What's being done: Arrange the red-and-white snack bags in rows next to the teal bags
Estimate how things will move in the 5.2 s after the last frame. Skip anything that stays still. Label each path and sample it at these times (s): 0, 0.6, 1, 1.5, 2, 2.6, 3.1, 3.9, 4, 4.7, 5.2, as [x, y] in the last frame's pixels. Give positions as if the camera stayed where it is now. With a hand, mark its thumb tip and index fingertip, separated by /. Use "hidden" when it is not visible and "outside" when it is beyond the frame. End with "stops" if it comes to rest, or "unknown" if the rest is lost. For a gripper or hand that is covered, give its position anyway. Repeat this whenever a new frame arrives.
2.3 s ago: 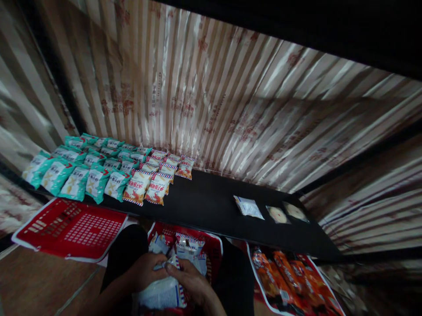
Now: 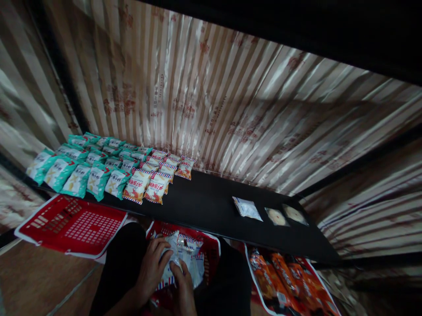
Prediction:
red-and-white snack bag: [169, 266] [172, 262] [169, 262] [165, 260] [162, 266] [160, 265] [170, 254] [180, 234] [180, 232] [183, 220] [186, 210]
left hand: [171, 250]/[171, 250] [174, 267]/[178, 253] [169, 287]/[174, 251] [160, 269]/[166, 251] [163, 270]/[166, 262] [163, 254]/[166, 246] [166, 234]/[169, 239] [176, 238]/[176, 238] [176, 237]/[175, 236] [180, 226]/[177, 223] [180, 215]/[178, 211]
right hand: [173, 262]/[174, 259] [182, 262]/[179, 259] [184, 258]/[175, 258] [166, 269]/[165, 271] [168, 269]/[172, 261] [167, 261]/[167, 249] [177, 252]/[174, 249] [187, 234]/[181, 238] [186, 233]/[180, 237] [185, 230]/[183, 230] [188, 216]/[186, 219]

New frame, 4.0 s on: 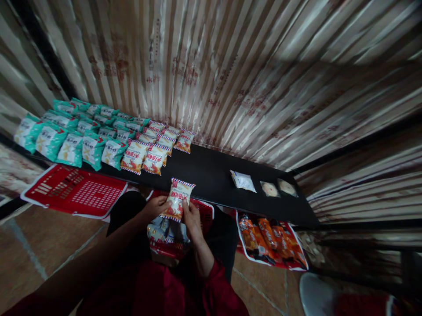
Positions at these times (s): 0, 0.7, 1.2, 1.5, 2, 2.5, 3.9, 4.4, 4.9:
red-and-white snack bag: [178, 199] [182, 189] [185, 180] [187, 174] [191, 165] [191, 156] [186, 143] stops
left hand: [174, 203]/[174, 203] [178, 194]/[176, 192] [178, 185]/[176, 182] [178, 179]/[178, 176] [179, 173]/[180, 168] [181, 174]/[184, 163] [181, 164]/[184, 155] stops
right hand: [184, 200]/[178, 203] [183, 197]/[182, 198] [186, 186]/[184, 188] [188, 181]/[187, 185] [190, 172]/[190, 175] [191, 163]/[190, 166] [188, 152]/[189, 149] [188, 151]/[192, 145] [187, 152]/[193, 147]

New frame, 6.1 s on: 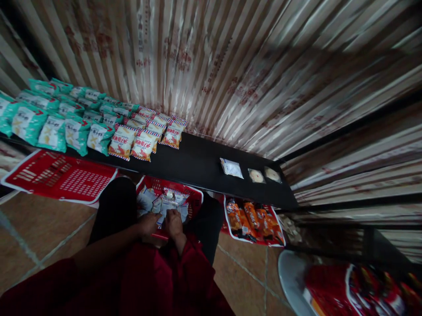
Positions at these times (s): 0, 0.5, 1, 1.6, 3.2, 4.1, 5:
red-and-white snack bag: [162, 216] [168, 209] [165, 209] [163, 204] [159, 192] [163, 187] [159, 189]
left hand: [158, 229]/[162, 220] [167, 217]/[167, 208] [158, 213]/[162, 203] [155, 206]/[154, 202] [157, 190]/[158, 193] [159, 183]/[158, 185] [152, 209]/[157, 188]
right hand: [168, 220]/[166, 213] [176, 211]/[178, 203] [177, 204]/[179, 203] [169, 200]/[169, 201] [169, 194]/[167, 193] [166, 197]/[166, 198] [160, 195]/[161, 197]

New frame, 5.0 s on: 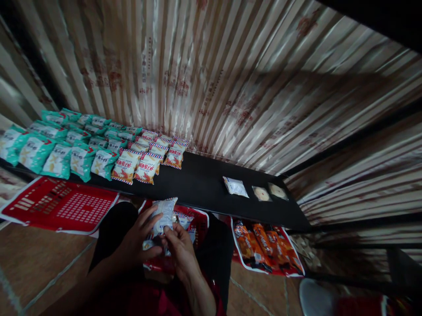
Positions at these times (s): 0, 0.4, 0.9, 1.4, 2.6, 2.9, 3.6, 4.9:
red-and-white snack bag: [163, 218] [154, 222] [152, 234] [165, 219] [169, 205] [175, 198] [177, 179] [174, 161]
left hand: [156, 242]/[161, 217] [144, 233]/[151, 217] [147, 236]/[156, 220] [160, 207]/[158, 208] [166, 210]/[164, 207] [167, 204]/[165, 200] [167, 187]/[167, 184] [169, 181]/[171, 170]
right hand: [165, 227]/[166, 227] [161, 224]/[156, 236] [156, 247]/[160, 221] [166, 226]/[166, 222] [172, 214]/[171, 213] [176, 206]/[175, 206] [176, 188]/[177, 188] [174, 170]/[175, 169]

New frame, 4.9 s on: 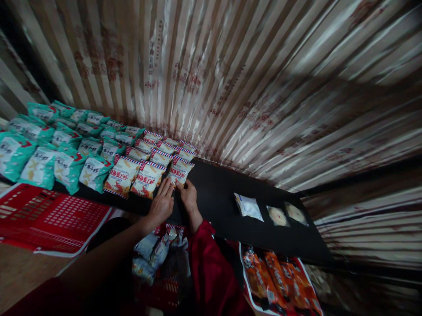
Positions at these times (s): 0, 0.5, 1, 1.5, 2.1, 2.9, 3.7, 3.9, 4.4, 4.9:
red-and-white snack bag: hidden hidden hidden hidden hidden [161, 250] [166, 254] [167, 257] [164, 264] [159, 269]
left hand: [171, 197]/[175, 184] [171, 197]/[176, 184] [171, 197]/[175, 185] [171, 212]/[178, 203] [168, 250]/[177, 243] [154, 259]/[158, 245] [160, 261]/[163, 263] [162, 274]/[166, 276] [153, 289]/[157, 292] [144, 277]/[148, 279]
right hand: [178, 183]/[180, 181] [180, 182]/[184, 176] [179, 183]/[183, 177] [184, 196]/[186, 189] [176, 242]/[170, 229] [159, 265]/[161, 251] [176, 252]/[167, 254] [182, 250]/[168, 258] [178, 258]/[170, 262] [170, 260]/[171, 257]

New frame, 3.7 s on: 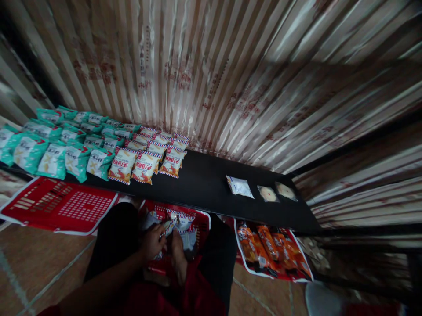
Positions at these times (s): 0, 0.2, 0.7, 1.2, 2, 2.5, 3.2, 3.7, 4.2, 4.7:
red-and-white snack bag: [167, 229] [168, 230] [165, 234] [161, 237] [160, 238] [158, 232] [160, 224] [154, 219] [157, 218] [160, 222]
left hand: [162, 235]/[165, 236] [164, 243]/[167, 245] [156, 253]/[160, 256] [148, 242]/[152, 245] [149, 224]/[149, 225] [149, 216]/[149, 215] [156, 226]/[155, 224] [148, 217]/[148, 220] [151, 219]/[151, 220] [153, 220]/[151, 215]
right hand: [176, 227]/[168, 230] [180, 225]/[169, 233] [176, 228]/[170, 233] [169, 230]/[171, 229] [168, 236]/[159, 231] [161, 232]/[160, 223] [166, 221]/[164, 216] [162, 224]/[159, 221] [161, 229]/[162, 219] [163, 230]/[163, 223]

